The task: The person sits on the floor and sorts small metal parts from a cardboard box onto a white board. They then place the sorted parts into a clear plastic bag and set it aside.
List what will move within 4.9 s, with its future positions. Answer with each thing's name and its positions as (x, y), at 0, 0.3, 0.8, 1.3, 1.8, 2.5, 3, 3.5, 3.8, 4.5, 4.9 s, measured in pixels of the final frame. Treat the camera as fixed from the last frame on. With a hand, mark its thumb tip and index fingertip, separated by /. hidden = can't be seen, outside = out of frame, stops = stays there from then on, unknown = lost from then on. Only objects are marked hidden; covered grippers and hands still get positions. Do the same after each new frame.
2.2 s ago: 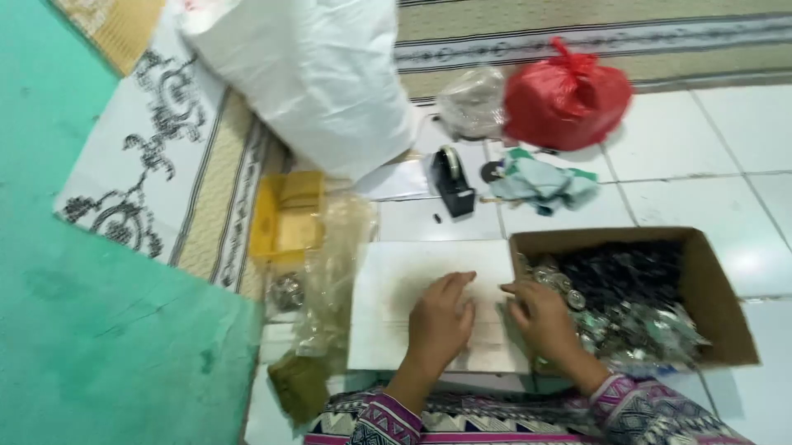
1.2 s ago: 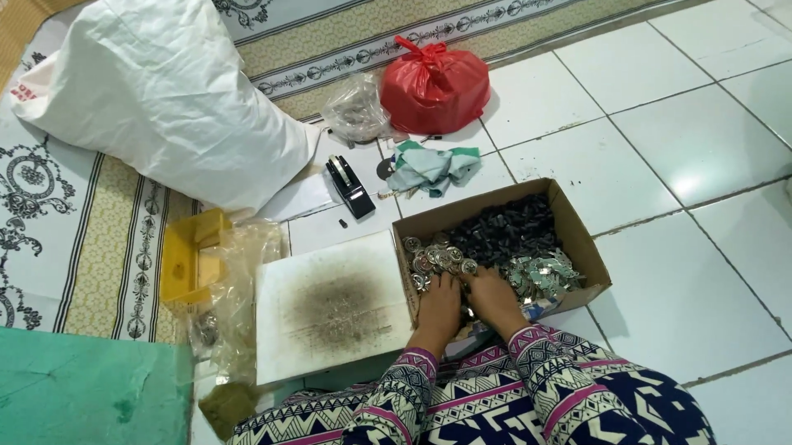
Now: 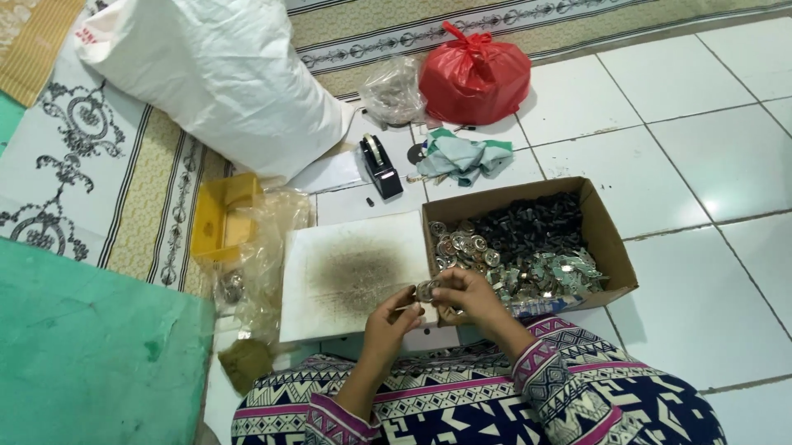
round silver metal discs: (417, 294) (410, 297) (398, 290) (382, 279) (368, 276) stops
round silver metal disc: (428, 290) (418, 294) (412, 289) (397, 278) stops
bunch of round silver metal parts: hidden hidden hidden hidden hidden hidden hidden hidden (480, 271) (441, 270) (381, 300)
left hand: (419, 306)/(412, 286) (411, 292)/(408, 288) (406, 285)/(391, 280) (391, 283)/(379, 272) (382, 281)/(371, 267) (468, 285)/(466, 275) (473, 279)/(469, 274) (469, 279)/(464, 272) (471, 278)/(468, 273) (444, 280)/(438, 265) (384, 306)/(375, 296)
right hand: (435, 294)/(434, 288) (419, 301)/(421, 288) (411, 297)/(416, 274) (409, 281)/(408, 265) (419, 280)/(413, 261) (485, 284)/(473, 268) (487, 285)/(478, 264) (480, 289)/(476, 268) (484, 281)/(477, 266) (447, 274)/(451, 257) (384, 301)/(384, 281)

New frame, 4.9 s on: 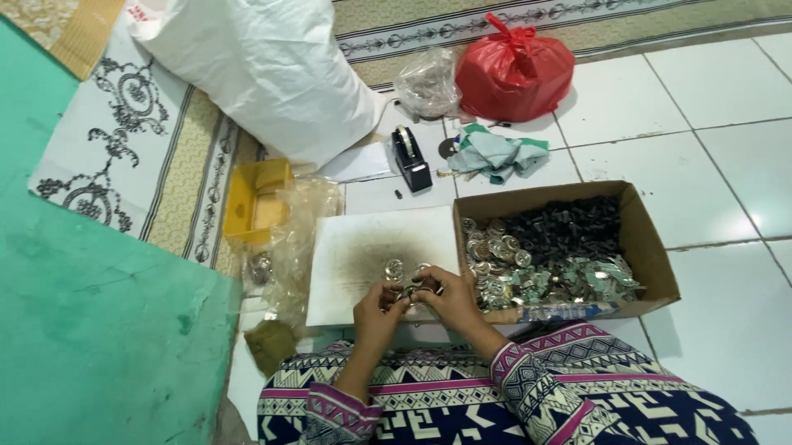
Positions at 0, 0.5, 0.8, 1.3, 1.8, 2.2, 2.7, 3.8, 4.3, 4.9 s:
bunch of round silver metal parts: hidden hidden hidden hidden hidden (505, 254) (510, 254) (404, 277) stops
left hand: (410, 299)/(401, 287) (398, 281)/(392, 271) (390, 275)/(382, 260) (478, 285)/(487, 275) (500, 268)/(500, 238) (495, 264)/(494, 257) (508, 253)/(503, 252) (407, 284)/(398, 270) (381, 274)/(372, 257) (457, 282)/(468, 276)
right hand: (411, 293)/(413, 273) (406, 278)/(407, 267) (419, 278)/(416, 266) (511, 264)/(511, 254) (511, 265)/(509, 243) (508, 268)/(503, 252) (518, 258)/(517, 247) (411, 287)/(417, 281) (413, 276)/(414, 259) (497, 275)/(497, 260)

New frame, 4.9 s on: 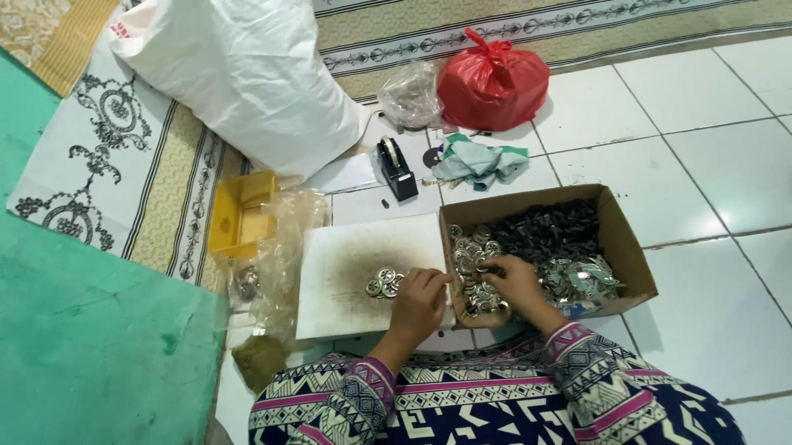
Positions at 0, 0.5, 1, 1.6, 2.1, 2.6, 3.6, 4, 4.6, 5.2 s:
bunch of round silver metal parts: hidden hidden (502, 266) (465, 274) (404, 286) (382, 280) stops
bunch of round silver metal parts: hidden hidden hidden hidden hidden hidden hidden hidden (500, 269) (442, 286)
left hand: (443, 287)/(453, 280) (490, 278)/(493, 264) (489, 280)/(490, 265) (467, 290)/(458, 265) (402, 293)/(393, 279) (376, 279)/(370, 267) (487, 283)/(491, 279) (487, 279)/(488, 255) (496, 279)/(498, 265) (442, 293)/(432, 276)
right hand: (483, 279)/(482, 264) (512, 282)/(510, 260) (512, 280)/(510, 275) (472, 273)/(473, 261) (409, 286)/(418, 299) (388, 274)/(396, 279) (507, 281)/(504, 265) (504, 280)/(503, 258) (505, 274)/(503, 266) (454, 285)/(454, 268)

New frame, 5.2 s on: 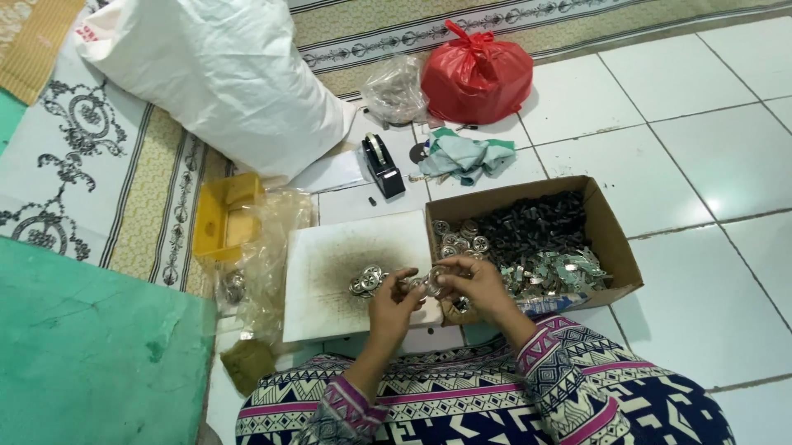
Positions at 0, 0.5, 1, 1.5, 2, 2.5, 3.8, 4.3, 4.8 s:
bunch of round silver metal parts: (427, 282) (401, 285) (375, 270) (378, 279) (378, 279) (378, 279) (378, 279) (378, 279) hidden
bunch of round silver metal parts: hidden hidden hidden hidden hidden hidden (450, 271) (389, 302) (361, 279)
left hand: (425, 289)/(416, 272) (404, 301)/(395, 280) (368, 280)/(357, 260) (344, 268)/(337, 255) (427, 281)/(433, 271) (472, 274)/(472, 263) (449, 281)/(444, 265) (384, 307)/(375, 298) (360, 285)/(350, 276)
right hand: (438, 281)/(438, 263) (410, 277)/(412, 285) (381, 262)/(392, 273) (392, 259)/(398, 255) (506, 260)/(507, 256) (489, 270)/(489, 253) (458, 278)/(459, 254) (395, 308)/(393, 286) (371, 282)/(368, 266)

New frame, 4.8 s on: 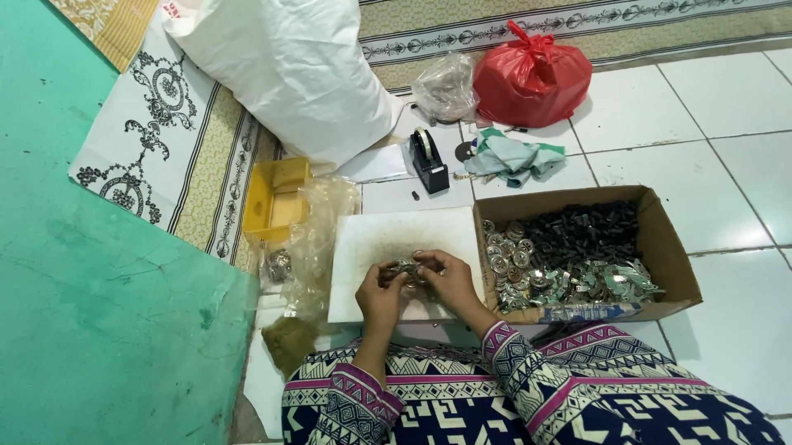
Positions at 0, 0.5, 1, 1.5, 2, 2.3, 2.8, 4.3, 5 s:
bunch of round silver metal parts: hidden hidden hidden hidden hidden hidden (522, 267) (531, 261) (424, 275)
left hand: (405, 275)/(394, 265) (397, 275)/(393, 260) (503, 274)/(512, 270) (504, 288)/(507, 273) (505, 278)/(504, 268) (508, 280)/(510, 271) (513, 278)/(511, 274) (524, 264)/(523, 256) (420, 286)/(410, 266)
right hand: (416, 273)/(413, 257) (457, 263)/(451, 247) (532, 270)/(529, 258) (522, 285)/(514, 267) (524, 285)/(514, 268) (523, 288)/(516, 276) (527, 285)/(526, 274) (526, 276)/(526, 264) (423, 281)/(421, 275)

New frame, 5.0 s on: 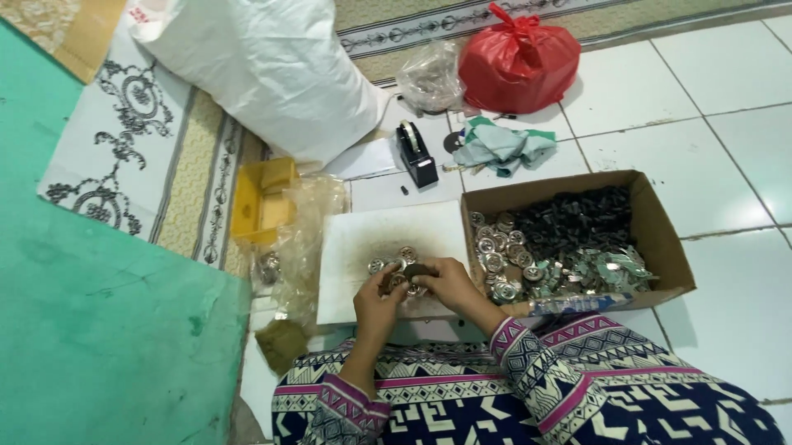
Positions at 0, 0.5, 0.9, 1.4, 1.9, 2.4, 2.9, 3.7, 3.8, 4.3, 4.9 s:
bunch of round silver metal parts: (410, 273) (383, 259) (389, 251) (389, 251) (389, 251) (389, 251) (389, 251) hidden hidden hidden hidden
bunch of round silver metal parts: hidden hidden hidden hidden (509, 270) (512, 262) (496, 261) (384, 262) stops
left hand: (406, 284)/(396, 264) (374, 263)/(366, 248) (389, 262)/(388, 247) (505, 279)/(508, 277) (502, 281)/(496, 281) (512, 269)/(516, 257) (503, 269)/(490, 253) (380, 275)/(362, 254) (370, 272)/(351, 255) (447, 278)/(456, 267) (493, 265)/(497, 253)
right hand: (410, 279)/(408, 273) (401, 258)/(395, 244) (464, 250)/(461, 234) (516, 280)/(510, 270) (514, 290)/(508, 282) (515, 272)/(514, 261) (503, 264)/(508, 253) (393, 262)/(392, 244) (402, 260)/(395, 243) (516, 244)/(515, 231) (518, 272)/(514, 263)

